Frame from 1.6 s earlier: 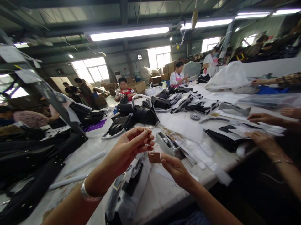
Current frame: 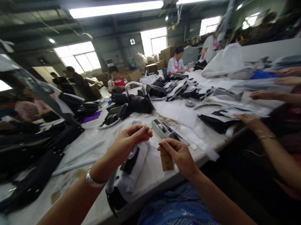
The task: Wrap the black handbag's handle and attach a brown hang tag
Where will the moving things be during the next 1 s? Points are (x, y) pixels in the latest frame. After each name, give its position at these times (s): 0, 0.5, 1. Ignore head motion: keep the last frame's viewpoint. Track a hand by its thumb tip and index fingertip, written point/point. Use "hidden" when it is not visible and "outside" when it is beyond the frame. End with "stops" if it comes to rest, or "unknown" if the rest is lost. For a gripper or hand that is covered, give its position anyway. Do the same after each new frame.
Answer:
brown hang tag with white string: (166, 159) (154, 169) (136, 180)
black handbag with wrapped handle: (128, 175) (128, 175) (121, 170)
left hand: (147, 128)/(149, 130) (112, 143)/(116, 140) (116, 173)/(121, 168)
right hand: (163, 143)/(160, 145) (143, 154)/(145, 158) (126, 166)/(127, 171)

